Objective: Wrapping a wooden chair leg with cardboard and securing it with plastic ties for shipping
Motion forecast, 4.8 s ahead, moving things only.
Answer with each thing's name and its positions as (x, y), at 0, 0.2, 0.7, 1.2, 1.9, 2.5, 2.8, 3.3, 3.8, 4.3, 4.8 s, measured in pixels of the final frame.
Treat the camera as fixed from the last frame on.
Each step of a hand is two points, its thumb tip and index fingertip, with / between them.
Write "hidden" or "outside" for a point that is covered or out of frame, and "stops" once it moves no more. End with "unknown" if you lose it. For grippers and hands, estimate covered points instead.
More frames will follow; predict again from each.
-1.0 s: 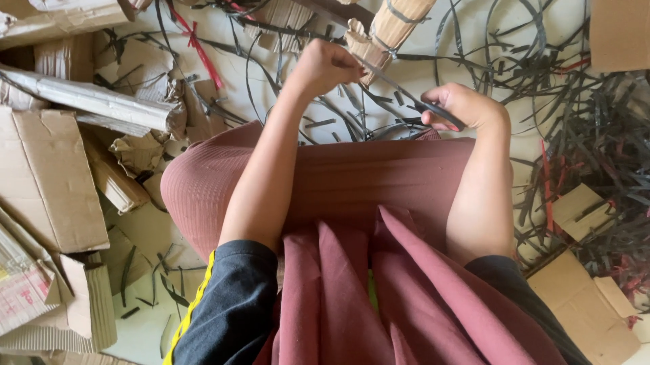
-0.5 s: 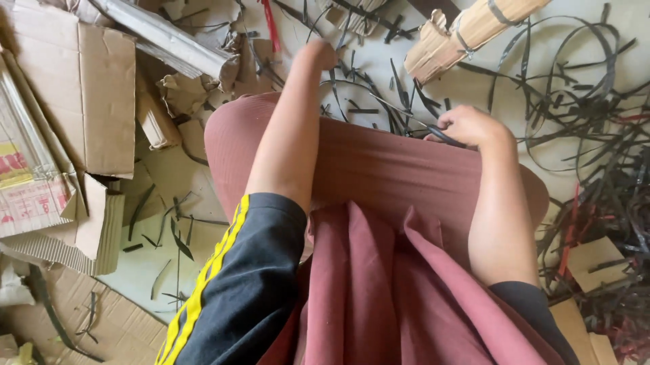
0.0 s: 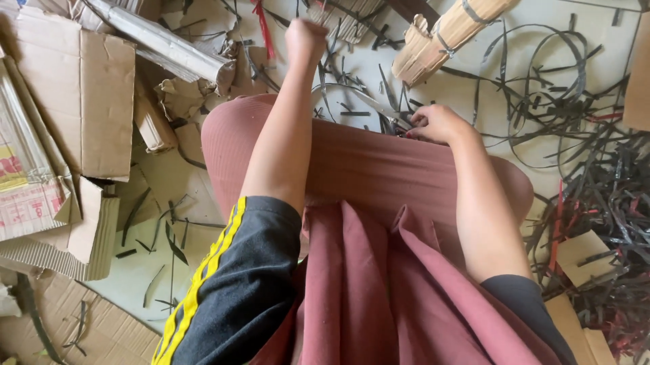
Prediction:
scissors: (391, 115) (379, 107) stops
black plastic tie strip: (323, 16) (378, 69) (400, 79) (498, 83) (504, 49) (459, 74) (453, 69) (416, 72) (420, 73) stops
left hand: (323, 36)/(323, 40) (363, 37)/(364, 31) (404, 74)/(405, 72) (409, 78)/(406, 38) (400, 47)/(399, 41) (404, 42)/(387, 16) (406, 39)/(405, 38) (386, 73)/(397, 79) (393, 81)/(398, 87) (411, 78)/(416, 85) (419, 67)/(421, 61)
right hand: (407, 134)/(411, 125) (396, 110)/(399, 98) (403, 87)/(405, 86) (493, 92)/(487, 91) (509, 62)/(506, 54) (486, 49)/(481, 43) (470, 45)/(473, 44) (438, 79)/(429, 80) (423, 72)/(420, 68) (426, 82)/(418, 87) (425, 82)/(423, 89)

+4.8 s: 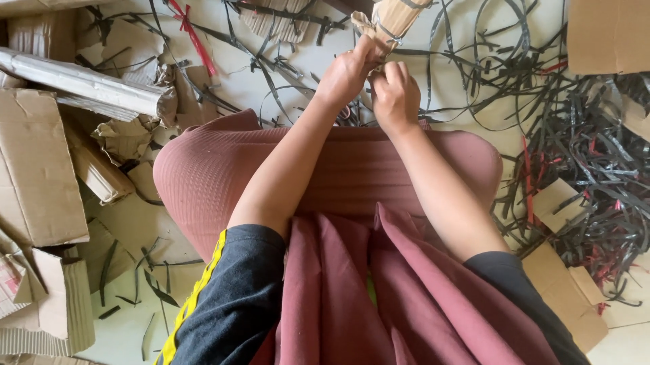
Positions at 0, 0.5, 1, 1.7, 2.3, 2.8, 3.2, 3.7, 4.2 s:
black plastic tie strip: (378, 65) (376, 62) (374, 62) (365, 70) (392, 43) (372, 56) (372, 71) (372, 62) (369, 57)
left hand: (370, 59)/(372, 53) (354, 75)/(363, 55) (359, 67)/(361, 37) (365, 63)/(358, 56) (316, 40)/(343, 28) (333, 47)/(340, 52) (366, 61)/(368, 71) (364, 55)/(363, 60) (354, 71)/(357, 66)
right hand: (380, 75)/(380, 81) (370, 62)/(381, 66) (376, 65)/(373, 64) (364, 82)/(361, 75) (420, 52)/(420, 41) (386, 63)/(386, 64) (383, 73)/(380, 84) (375, 82)/(373, 85) (372, 73)/(367, 68)

